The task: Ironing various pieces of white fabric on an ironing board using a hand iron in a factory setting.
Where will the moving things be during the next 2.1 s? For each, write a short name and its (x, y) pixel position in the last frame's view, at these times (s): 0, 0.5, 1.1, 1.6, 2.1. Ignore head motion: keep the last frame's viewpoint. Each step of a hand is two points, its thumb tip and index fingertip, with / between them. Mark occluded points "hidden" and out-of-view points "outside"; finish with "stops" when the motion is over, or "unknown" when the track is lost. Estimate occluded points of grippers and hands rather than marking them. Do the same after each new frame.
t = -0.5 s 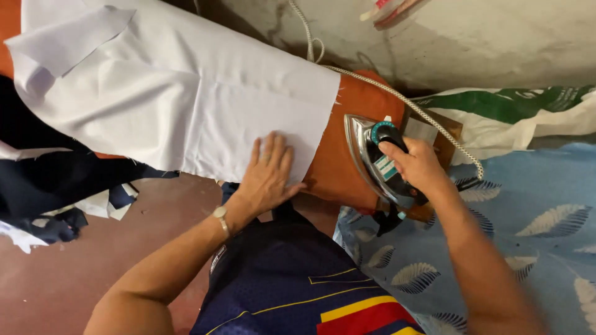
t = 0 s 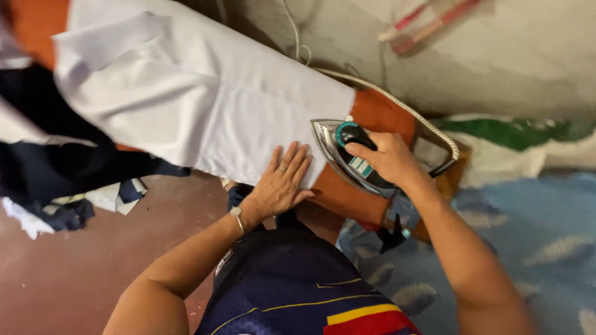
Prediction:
black and steel clothes iron with teal dial: (355, 155) (263, 110) (244, 102) (242, 124) (232, 152)
left hand: (314, 194)/(308, 155) (260, 162)/(235, 129) (246, 161)/(220, 130) (203, 162)/(186, 160) (201, 160)/(200, 162)
right hand: (347, 147)/(368, 161) (245, 90)/(279, 105) (225, 81)/(261, 100) (224, 114)/(258, 130) (212, 154)/(250, 157)

